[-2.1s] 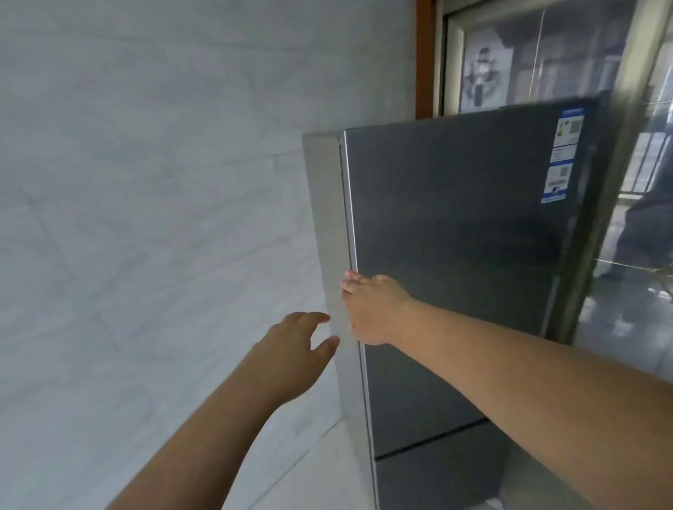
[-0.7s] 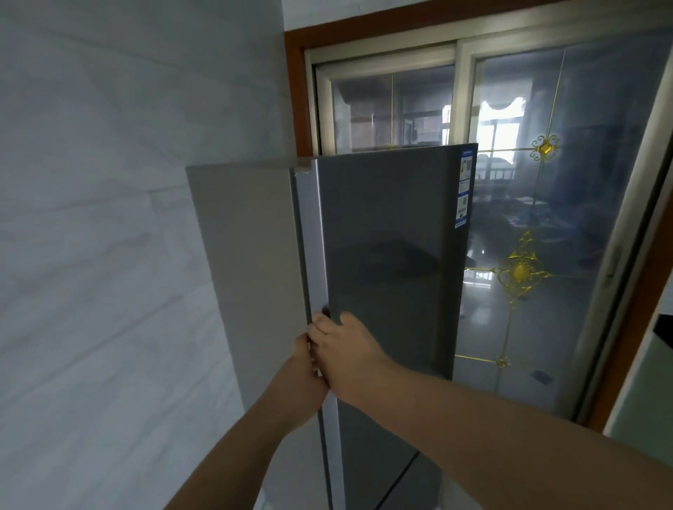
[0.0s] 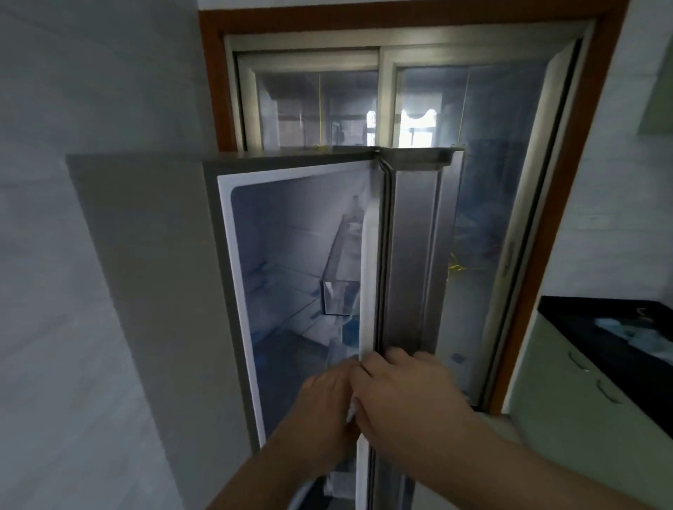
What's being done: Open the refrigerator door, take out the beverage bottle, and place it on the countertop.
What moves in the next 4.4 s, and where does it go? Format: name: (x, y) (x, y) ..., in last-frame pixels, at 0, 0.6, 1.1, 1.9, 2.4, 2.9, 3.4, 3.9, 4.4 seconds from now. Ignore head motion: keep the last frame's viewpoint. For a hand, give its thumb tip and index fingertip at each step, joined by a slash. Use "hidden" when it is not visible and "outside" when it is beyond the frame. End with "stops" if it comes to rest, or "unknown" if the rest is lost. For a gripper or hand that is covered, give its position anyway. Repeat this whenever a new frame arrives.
grey upper refrigerator door: (405, 326) (471, 298) (479, 277) (473, 270) stops
blue plastic beverage bottle: (351, 332) (351, 332) (351, 332) (454, 277) (440, 263) (461, 256) (511, 254) (595, 307) outside
light blue bottle cap: hidden (375, 295) (375, 295) (391, 307) (408, 307) (434, 308) (498, 301) (639, 327) outside
left hand: (361, 407)/(370, 389) (460, 393)/(475, 352) (517, 365)/(537, 325) (420, 304)/(403, 283) (428, 290)/(413, 277) (454, 307)/(451, 280) (494, 279)/(497, 260) (595, 346)/(608, 289) outside
right hand: (365, 431)/(368, 408) (497, 390)/(490, 370) (565, 348)/(561, 356) (455, 305)/(463, 285) (446, 308)/(463, 291) (481, 310)/(492, 278) (530, 325)/(554, 290) (582, 364)/(626, 347) outside

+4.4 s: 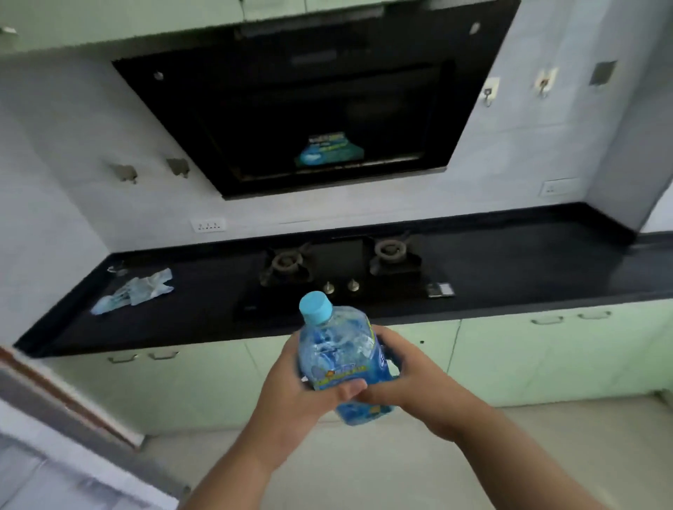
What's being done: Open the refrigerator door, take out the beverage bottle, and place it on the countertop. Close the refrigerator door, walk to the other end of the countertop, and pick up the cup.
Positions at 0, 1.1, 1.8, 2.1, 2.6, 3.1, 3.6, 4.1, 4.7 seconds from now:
blue plastic beverage bottle: (345, 363) (584, 254) (601, 222) (605, 216) (572, 220) (555, 228) (564, 227) (587, 215) (587, 215)
light blue bottle cap: (316, 307) (601, 218) (600, 198) (609, 203) (572, 210) (551, 220) (552, 221) (573, 213) (573, 213)
left hand: (362, 389)/(333, 335) (600, 252)/(592, 220) (623, 220)/(608, 198) (625, 220)/(606, 198) (576, 232)/(561, 217) (555, 239)/(545, 225) (558, 243)/(544, 230) (576, 228)/(546, 211) (542, 236)/(515, 240)
right hand: (352, 396)/(350, 336) (587, 273)/(601, 246) (613, 239)/(614, 213) (611, 227)/(611, 201) (577, 207)/(571, 202) (556, 220)/(551, 215) (562, 221)/(558, 216) (581, 217)/(566, 206) (541, 216)/(516, 208)

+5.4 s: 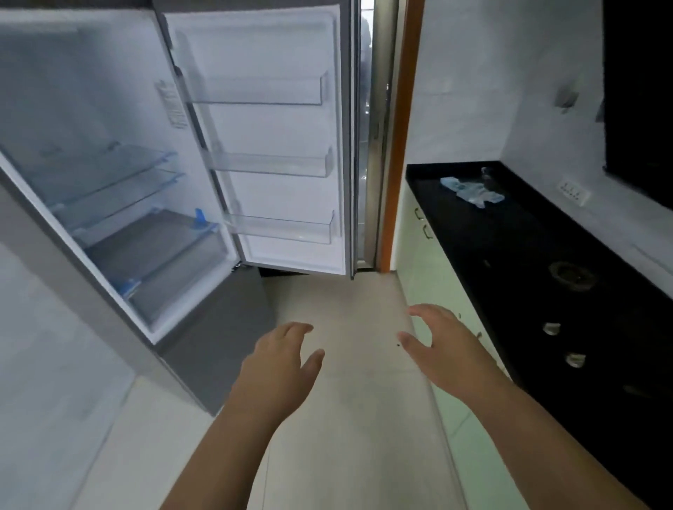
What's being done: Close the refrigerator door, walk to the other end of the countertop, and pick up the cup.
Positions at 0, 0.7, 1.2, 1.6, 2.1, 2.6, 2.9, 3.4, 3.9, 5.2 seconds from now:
grey upper refrigerator door: (268, 142) (268, 142) (270, 133) (269, 146) (206, 176) (168, 182) (158, 182) (162, 173) (154, 163) (200, 250)
left hand: (322, 346)/(312, 324) (339, 195)/(326, 173) (327, 160)/(321, 166) (302, 174)/(302, 185) (219, 200)/(215, 194) (168, 176)/(128, 164) (103, 184)/(86, 184) (43, 186)/(31, 188) (10, 183)/outside (330, 207)/(331, 204)
right hand: (401, 330)/(405, 306) (362, 184)/(364, 173) (347, 124)/(357, 94) (322, 94)/(342, 70) (255, 140)/(260, 102) (160, 159)/(149, 114) (117, 159)/(101, 135) (73, 174)/(58, 150) (54, 181)/(45, 153) (379, 214)/(390, 215)

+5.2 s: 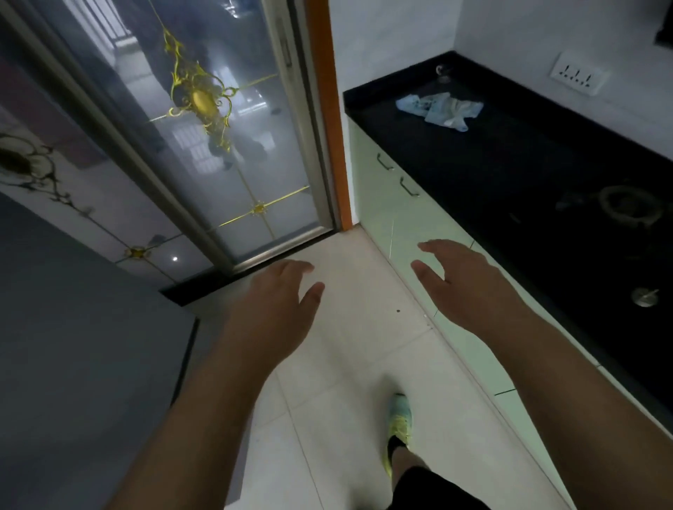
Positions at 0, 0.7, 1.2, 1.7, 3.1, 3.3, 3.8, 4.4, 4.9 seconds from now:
small clear cup with handle: (444, 75) (444, 75) (444, 75) (444, 75) (444, 75) (445, 72) (433, 54) (453, 12) (446, 54)
left hand: (320, 282)/(311, 264) (329, 156)/(323, 151) (314, 94)/(315, 96) (353, 75)/(355, 75) (422, 72)/(425, 70) (421, 71)/(427, 65) (423, 50)/(427, 55) (445, 12)/(435, 16) (446, 49)/(433, 52)
right hand: (415, 261)/(421, 243) (386, 148)/(391, 139) (364, 93)/(378, 87) (393, 83)/(406, 82) (433, 73)/(460, 64) (435, 75)/(452, 71) (422, 59)/(434, 50) (438, 14)/(461, 6) (433, 47)/(462, 47)

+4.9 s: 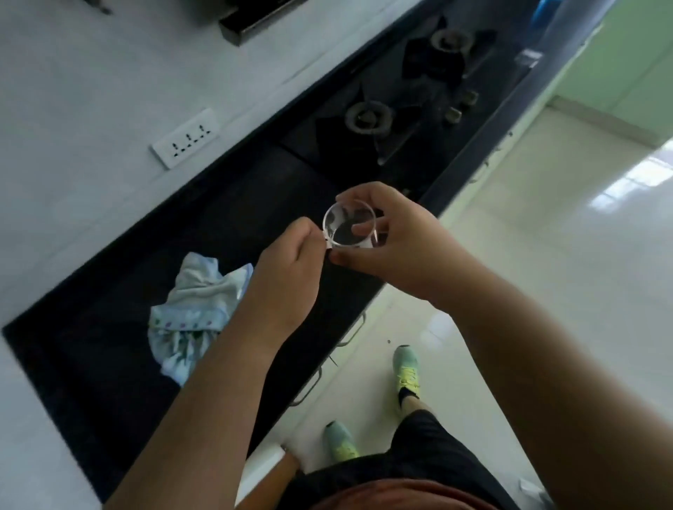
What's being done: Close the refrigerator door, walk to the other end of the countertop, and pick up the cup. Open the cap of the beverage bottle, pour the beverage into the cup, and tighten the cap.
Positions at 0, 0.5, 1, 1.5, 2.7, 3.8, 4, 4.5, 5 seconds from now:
small clear cup with handle: (350, 227) (649, 228) outside outside outside outside outside outside outside
left hand: (318, 234)/(318, 261) (604, 213)/(581, 240) outside outside outside outside outside outside outside
right hand: (327, 255)/(338, 198) (611, 244)/(643, 200) outside outside outside outside outside outside outside

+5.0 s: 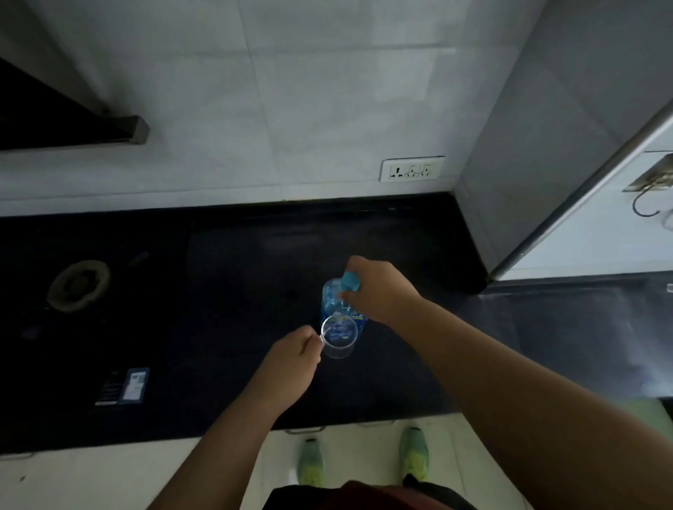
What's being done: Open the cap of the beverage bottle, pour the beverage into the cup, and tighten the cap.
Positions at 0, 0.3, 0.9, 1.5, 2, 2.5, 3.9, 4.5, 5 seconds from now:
blue plastic beverage bottle: (343, 303) (381, 297) (390, 297) (390, 299) (400, 260) (348, 193) (290, 243) (287, 253) (329, 257)
small clear cup with handle: (339, 334) (325, 314) (347, 301) (339, 310) stops
light blue bottle cap: (350, 281) (391, 268) (406, 268) (402, 267) (413, 201) (439, 100) (379, 156) (341, 192) (396, 190)
left hand: (316, 336)/(318, 357) (307, 319)/(315, 330) (332, 308)/(335, 318) (329, 322)/(327, 304) (406, 297)/(385, 230) (389, 231)/(341, 164) (307, 294)/(289, 204) (294, 298)/(278, 221) (354, 293)/(330, 228)
right hand: (343, 293)/(351, 278) (381, 278)/(391, 268) (392, 275)/(407, 269) (390, 277)/(406, 263) (392, 208)/(410, 204) (413, 74)/(461, 136) (330, 142)/(388, 187) (330, 208)/(314, 189) (382, 212)/(379, 159)

